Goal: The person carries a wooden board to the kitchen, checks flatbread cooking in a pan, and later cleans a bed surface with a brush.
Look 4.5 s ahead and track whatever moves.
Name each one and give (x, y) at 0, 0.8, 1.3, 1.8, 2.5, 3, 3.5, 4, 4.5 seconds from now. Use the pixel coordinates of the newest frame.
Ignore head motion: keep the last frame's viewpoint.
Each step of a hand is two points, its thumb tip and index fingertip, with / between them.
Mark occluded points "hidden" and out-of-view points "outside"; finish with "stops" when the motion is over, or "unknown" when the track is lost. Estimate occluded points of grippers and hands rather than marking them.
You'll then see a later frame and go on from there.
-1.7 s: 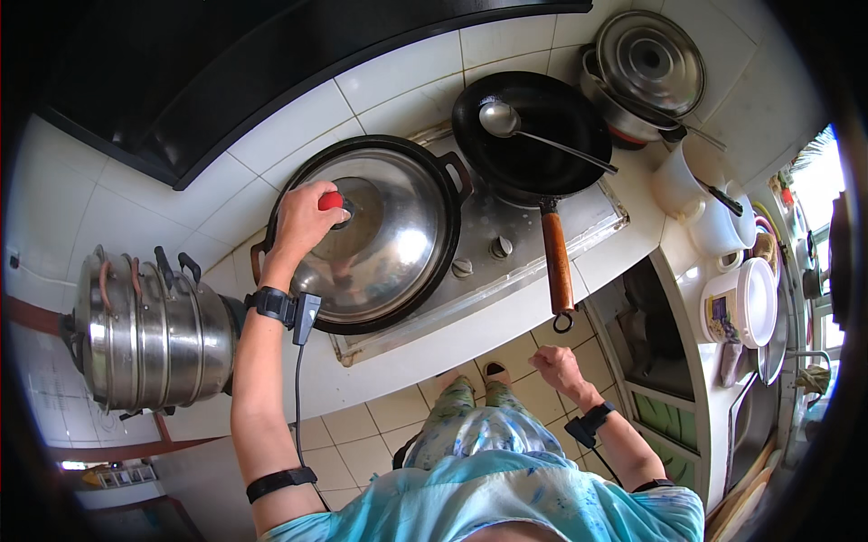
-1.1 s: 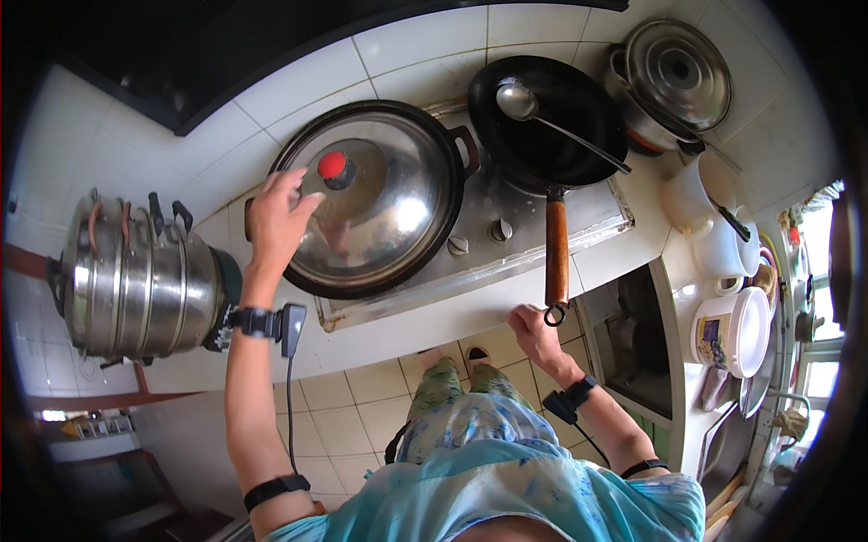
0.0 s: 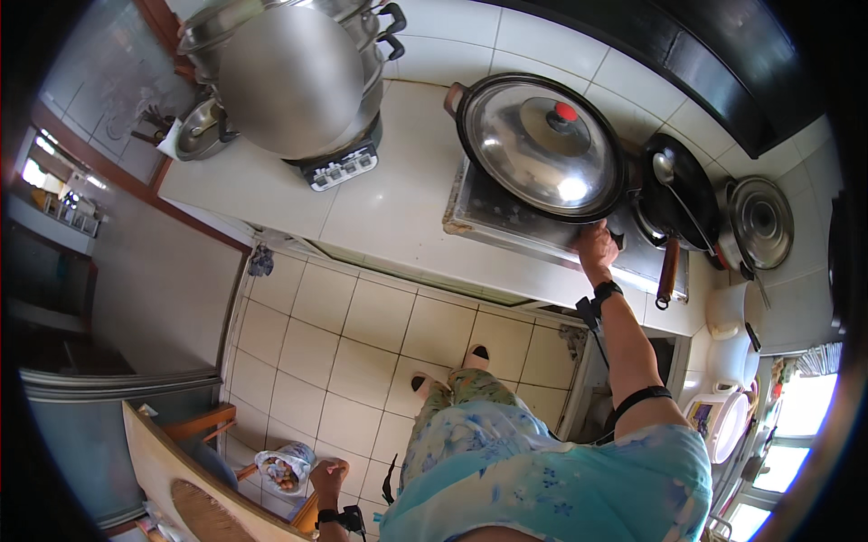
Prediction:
left hand: (341, 468)/(337, 471) (348, 456)/(339, 454) (321, 449)/(312, 446) (267, 492)/(256, 495) outside outside outside outside outside
right hand: (588, 227)/(595, 228) (589, 224)/(603, 229) (472, 317)/(473, 310) (363, 301)/(368, 295) (219, 411)/(217, 405) (229, 397)/(227, 391) (227, 395)/(226, 390) (234, 399)/(234, 393) (244, 396)/(242, 393)

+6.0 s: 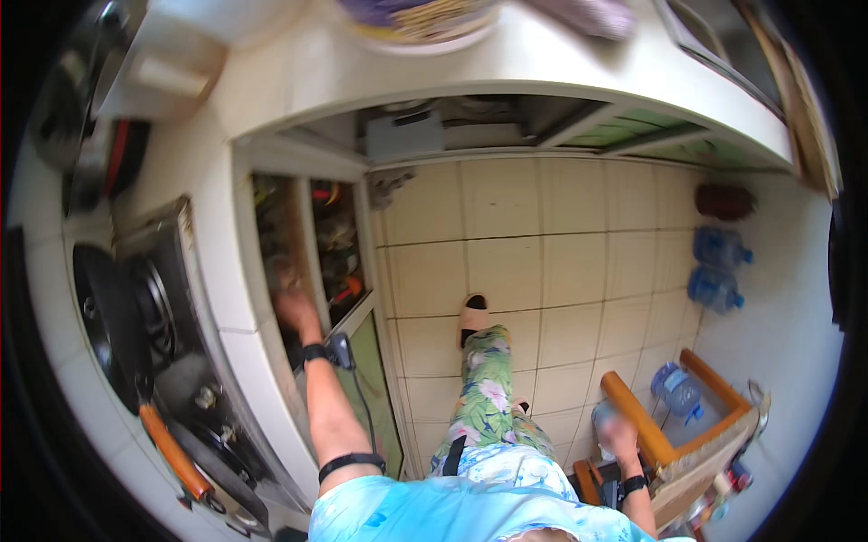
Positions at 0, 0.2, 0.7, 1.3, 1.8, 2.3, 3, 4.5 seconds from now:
clear seasoning jar with white lid: (282, 275) (277, 296) hidden hidden hidden hidden hidden hidden
round reed mat: (705, 477) (705, 477) (705, 477) (705, 477) (705, 477) (682, 498) (708, 489) (724, 452)
large wooden pastry board: (698, 481) (698, 481) (698, 481) (698, 481) (698, 481) (683, 498) (675, 493) (661, 507)
left hand: (295, 284)/(280, 283) (345, 304)/(326, 288) (600, 356)/(614, 339) (702, 443)/(708, 438) (716, 452)/(712, 444) (712, 455)/(710, 452) (742, 448)/(742, 446) (747, 403)/(746, 402)
right hand: (607, 426)/(607, 432) (608, 433)/(605, 439) (587, 476)/(582, 477) (614, 516)/(609, 514) (620, 521)/(616, 520) (632, 494)/(628, 486) (632, 489)/(631, 481) (570, 496)/(560, 491)

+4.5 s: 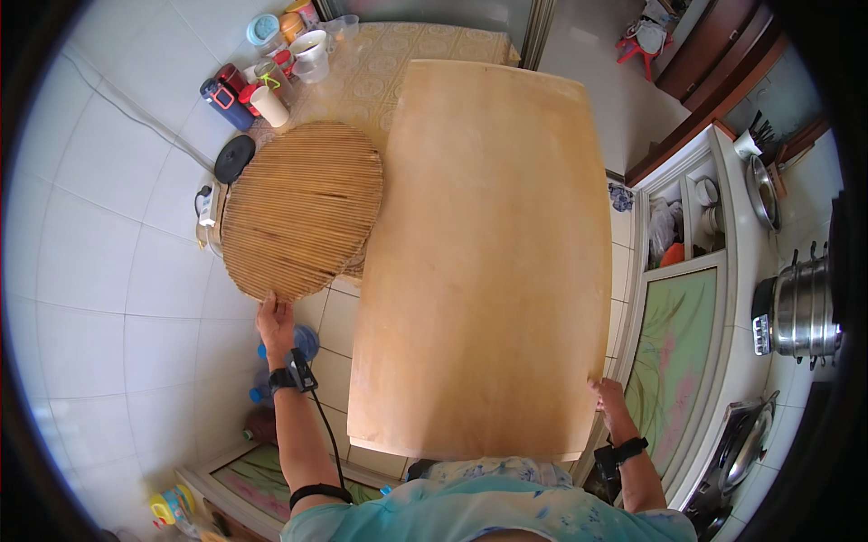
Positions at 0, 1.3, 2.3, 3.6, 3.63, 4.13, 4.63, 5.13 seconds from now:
large wooden pastry board: (486, 257) (510, 329) (540, 352) (626, 308) (628, 303) (646, 254) (678, 161) (675, 107)
left hand: (269, 294)/(269, 290) (411, 415)/(414, 383) (555, 489)/(547, 445) (652, 164)/(656, 193) (656, 162)/(658, 187) (673, 124)/(662, 135) (673, 64)/(665, 74) (679, 36)/(674, 41)
right hand: (590, 380)/(594, 391) (599, 409)/(593, 410) (609, 417)/(595, 419) (630, 404)/(615, 409) (634, 399)/(618, 403) (646, 347)/(638, 356) (684, 245)/(676, 248) (683, 167)/(676, 162)

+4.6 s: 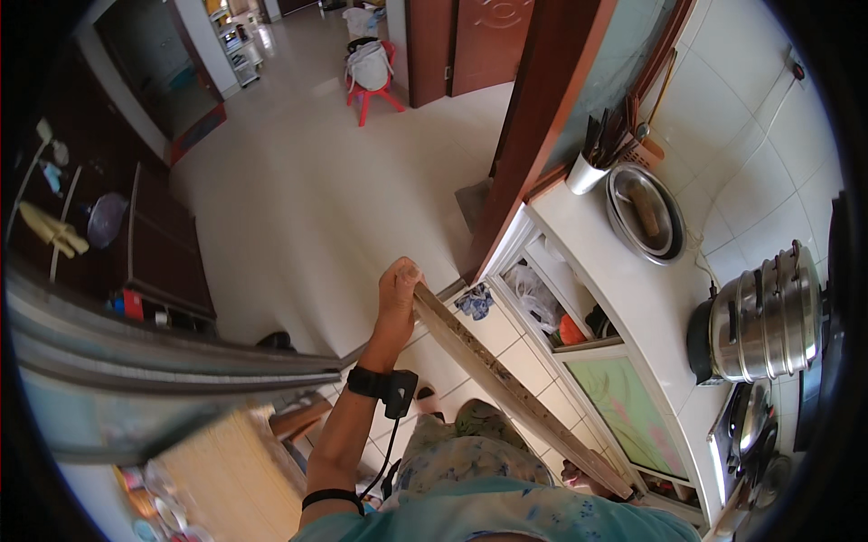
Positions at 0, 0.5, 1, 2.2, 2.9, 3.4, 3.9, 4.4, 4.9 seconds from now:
large wooden pastry board: (515, 393) (457, 228) (428, 111) (503, 30) (569, 33) (615, 49) (666, 78) (712, 117) (756, 159)
left hand: (413, 267)/(415, 283) (387, 107)/(387, 124) (406, 37)/(403, 52) (525, 1)/(522, 12) (600, 22)/(595, 30) (652, 52)/(647, 59) (700, 87)/(695, 92) (745, 125)/(740, 130) (784, 142)/(780, 146)
right hand: (576, 446)/(568, 463) (524, 327)/(512, 339) (469, 201)/(458, 205) (475, 64)/(474, 64) (540, 49)/(535, 42) (583, 53)/(577, 47) (633, 70)/(630, 67) (674, 103)/(671, 104) (712, 163)/(710, 160)

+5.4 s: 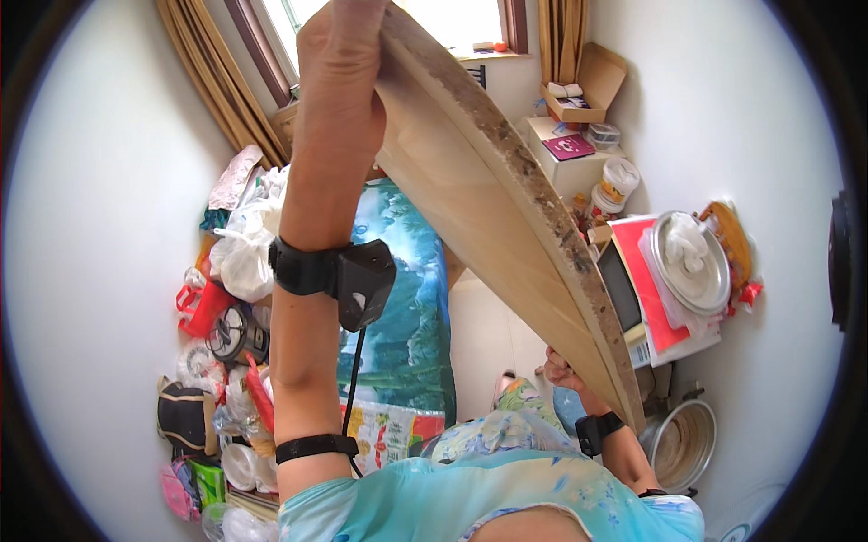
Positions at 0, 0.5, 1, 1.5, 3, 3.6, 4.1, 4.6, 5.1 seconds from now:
large wooden pastry board: (509, 217) (439, 133) (387, 106) (358, 127) (362, 149) (341, 137) (314, 133) (310, 134) (317, 129)
left hand: outside outside/(392, 5) (345, 4)/(349, 20) (323, 28)/(330, 43) (314, 92)/(318, 103) (303, 108)/(294, 117) (349, 204)/(348, 205) (393, 234)/(394, 240) (398, 246)/(400, 252)
right hand: (567, 345)/(561, 353) (511, 213)/(504, 218) (450, 133)/(441, 135) (425, 130)/(417, 138) (429, 131)/(430, 135) (391, 109)/(399, 105) (337, 111)/(343, 111) (333, 108)/(337, 104) (335, 102)/(342, 98)

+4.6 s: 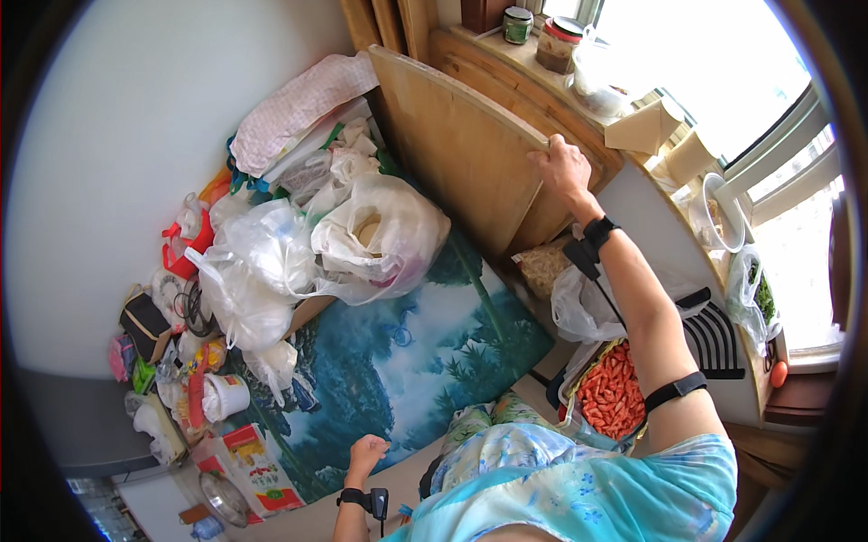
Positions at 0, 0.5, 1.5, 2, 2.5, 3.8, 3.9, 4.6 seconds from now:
large wooden pastry board: (458, 149) (483, 141) (494, 142) (499, 145) (493, 156) (478, 166) stops
left hand: (385, 444)/(383, 444) (380, 450)/(379, 451) (369, 449)/(371, 449) (376, 432)/(379, 431) (378, 445)/(379, 444) (423, 514)/(421, 514) (422, 520)/(420, 520) outside
right hand: (537, 156)/(553, 154) (557, 132)/(577, 135) (578, 124)/(585, 117) (578, 134)/(589, 128) (580, 125)/(587, 120) (548, 405)/(548, 396) (539, 401)/(538, 392) (391, 451)/(387, 443)

